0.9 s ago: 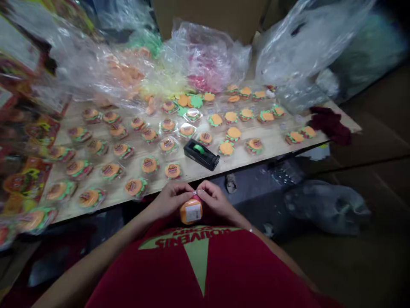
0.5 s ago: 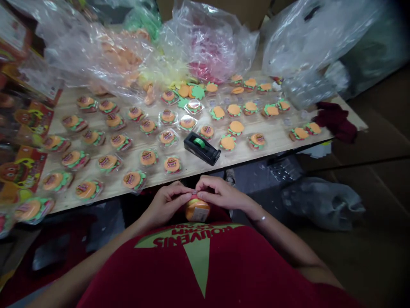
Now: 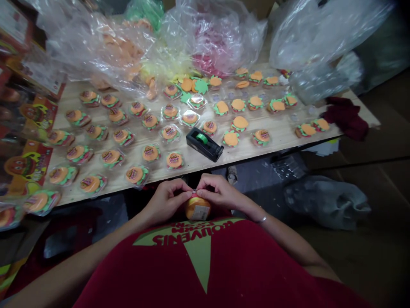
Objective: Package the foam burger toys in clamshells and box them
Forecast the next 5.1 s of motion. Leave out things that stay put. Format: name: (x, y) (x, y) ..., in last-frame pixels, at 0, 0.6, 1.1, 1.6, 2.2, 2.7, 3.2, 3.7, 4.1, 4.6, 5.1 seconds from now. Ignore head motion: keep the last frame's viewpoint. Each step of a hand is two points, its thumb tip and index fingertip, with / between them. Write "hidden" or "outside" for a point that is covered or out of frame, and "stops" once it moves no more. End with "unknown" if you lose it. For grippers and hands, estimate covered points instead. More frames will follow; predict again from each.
foam burger in clear clamshell: (198, 208) (196, 195) (198, 203) (200, 198) (205, 196) (206, 200) (205, 197) (201, 196) (199, 191) (197, 174) (203, 184)
left hand: (194, 192)/(194, 196) (196, 184)/(197, 186) (192, 190)/(192, 193) (194, 188)/(199, 188) (194, 194)/(194, 196) (203, 186)/(202, 192) (201, 187)/(202, 191) (194, 183)/(193, 189) (193, 178)/(191, 183) (189, 168)/(190, 169) (199, 178)/(200, 172)
right hand: (197, 193)/(200, 196) (206, 184)/(204, 186) (199, 188)/(197, 191) (205, 184)/(205, 189) (207, 180)/(210, 185) (206, 187)/(205, 189) (213, 185)/(210, 188) (212, 185)/(208, 186) (212, 184)/(209, 184) (206, 183)/(197, 175) (181, 210)/(180, 212)

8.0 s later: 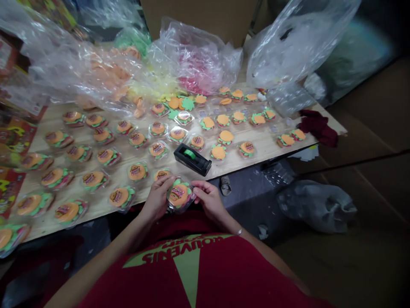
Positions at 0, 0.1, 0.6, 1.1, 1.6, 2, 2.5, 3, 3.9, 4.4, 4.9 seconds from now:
foam burger in clear clamshell: (179, 195) (181, 192) (183, 189) (182, 187) (186, 186) (183, 196) (185, 200) (187, 202) (208, 194) (271, 147) (264, 143)
left hand: (179, 178)/(179, 177) (180, 176)/(181, 176) (183, 172)/(183, 173) (182, 169)/(182, 170) (187, 169)/(187, 168) (185, 179)/(185, 178) (186, 183)/(186, 182) (189, 183)/(188, 181) (216, 175)/(213, 175) (248, 155)/(240, 153) (238, 156)/(231, 157)
right hand: (193, 189)/(191, 184) (194, 186)/(193, 182) (197, 183)/(194, 180) (203, 160)/(207, 163) (210, 166)/(212, 170) (206, 179)/(208, 183) (204, 181)/(204, 178) (199, 187)/(203, 191) (219, 179)/(217, 184) (280, 144)/(273, 150) (294, 136)/(289, 140)

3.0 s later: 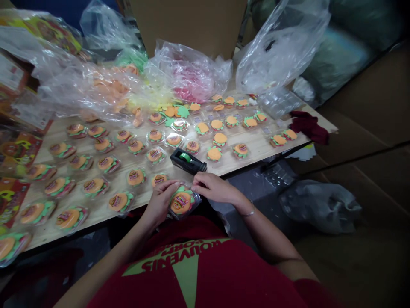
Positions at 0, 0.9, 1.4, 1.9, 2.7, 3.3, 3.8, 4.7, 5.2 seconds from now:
foam burger in clear clamshell: (182, 203) (202, 194) (264, 147) (257, 144) stops
foam burger in clear clamshell: (278, 140) (278, 140) (278, 140) (278, 135) (240, 153) (188, 189) (174, 223) (166, 214) (167, 221)
left hand: (182, 183)/(182, 182) (208, 175)/(205, 176) (237, 155)/(232, 154) (229, 157)/(223, 158) (233, 148)/(232, 142) (182, 182)/(185, 178) (174, 214)/(176, 207) (156, 214)/(165, 206) (162, 208)/(170, 208)
right hand: (192, 187)/(197, 191) (211, 179)/(210, 184) (271, 144)/(265, 150) (285, 136)/(281, 141) (245, 163)/(241, 169) (190, 196)/(195, 184) (185, 206)/(180, 193) (176, 212)/(171, 204) (177, 207)/(176, 209)

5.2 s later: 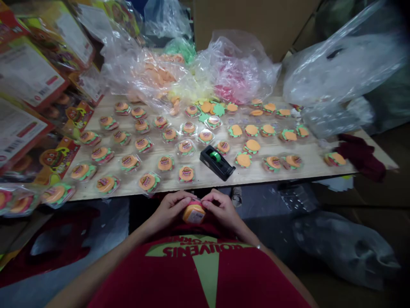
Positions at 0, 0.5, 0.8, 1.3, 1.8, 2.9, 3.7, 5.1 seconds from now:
foam burger in clear clamshell: (193, 213) (199, 211) (188, 203) (197, 218) (196, 222) (188, 206) (189, 223) (189, 217)
left hand: (193, 200)/(197, 202) (199, 197)/(201, 199) (199, 192)/(194, 195) (190, 208)/(195, 205) (192, 208)/(194, 210) (193, 199)/(193, 190) (189, 209)/(191, 214) (210, 196)/(202, 199)
right hand: (204, 203)/(202, 204) (202, 199)/(204, 202) (201, 197)/(200, 197) (208, 205)/(204, 207) (203, 206)/(206, 213) (196, 230)/(194, 229) (204, 212)/(204, 216) (237, 169)/(237, 174)

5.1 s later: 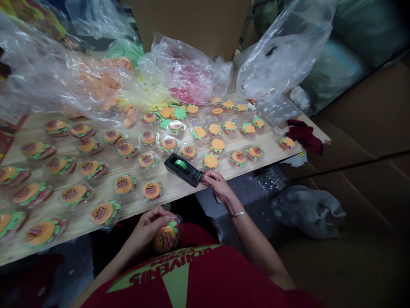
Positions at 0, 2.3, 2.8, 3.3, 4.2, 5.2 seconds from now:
foam burger in clear clamshell: (166, 236) (270, 147) stops
foam burger in clear clamshell: (288, 143) (285, 140) (284, 141) (295, 141) (171, 243) (165, 247)
right hand: (204, 175)/(205, 180) (293, 140)/(291, 142) (294, 139)/(292, 142) (305, 141)/(302, 147) (186, 239)/(178, 225) (175, 224)/(177, 227)

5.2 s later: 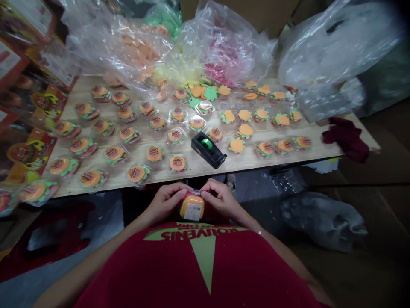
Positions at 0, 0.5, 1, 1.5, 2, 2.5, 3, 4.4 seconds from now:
foam burger in clear clamshell: (192, 208) (186, 204) (184, 210) (190, 207) (188, 204) (189, 214) (190, 211) (199, 221)
left hand: (189, 191)/(194, 194) (191, 185)/(191, 190) (194, 196)/(189, 198) (191, 189)/(191, 190) (188, 190)/(189, 190) (182, 202)/(185, 202) (186, 197)/(186, 201) (193, 206)/(190, 213)
right hand: (201, 192)/(201, 196) (197, 190)/(198, 194) (196, 199)/(195, 199) (200, 192)/(200, 195) (198, 197)/(200, 199) (194, 199)/(194, 202) (192, 196)/(193, 199) (202, 207)/(202, 210)

